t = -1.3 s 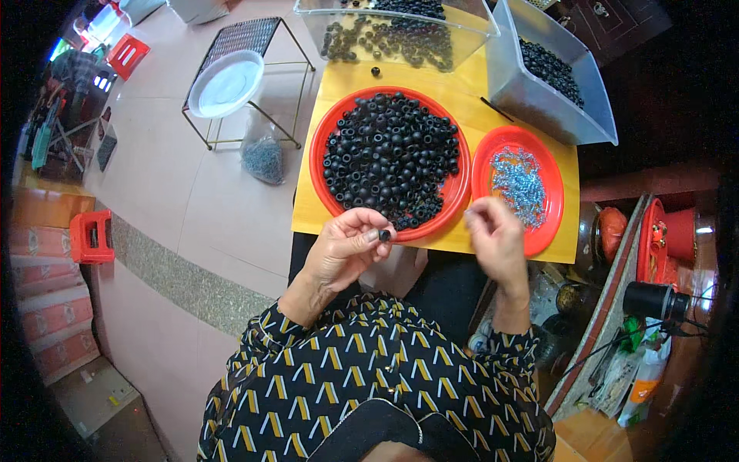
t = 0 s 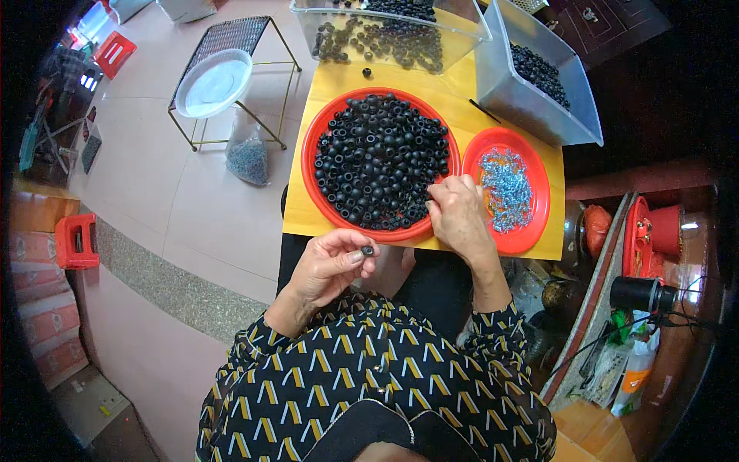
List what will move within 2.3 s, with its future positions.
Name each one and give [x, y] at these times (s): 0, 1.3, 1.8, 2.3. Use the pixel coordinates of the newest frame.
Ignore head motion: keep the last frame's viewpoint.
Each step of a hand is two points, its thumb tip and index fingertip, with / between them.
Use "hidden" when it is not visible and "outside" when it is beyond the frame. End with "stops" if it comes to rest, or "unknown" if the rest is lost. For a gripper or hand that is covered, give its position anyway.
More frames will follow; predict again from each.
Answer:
round black plastic bead: [367, 251] [385, 239] [385, 241] [377, 238]
left hand: [357, 255]/[365, 241] [379, 243]/[387, 230] [376, 243]/[386, 230] [372, 244]/[379, 228]
right hand: [434, 201]/[434, 195] [405, 237]/[398, 230] [395, 241]/[393, 231] [398, 245]/[397, 234]

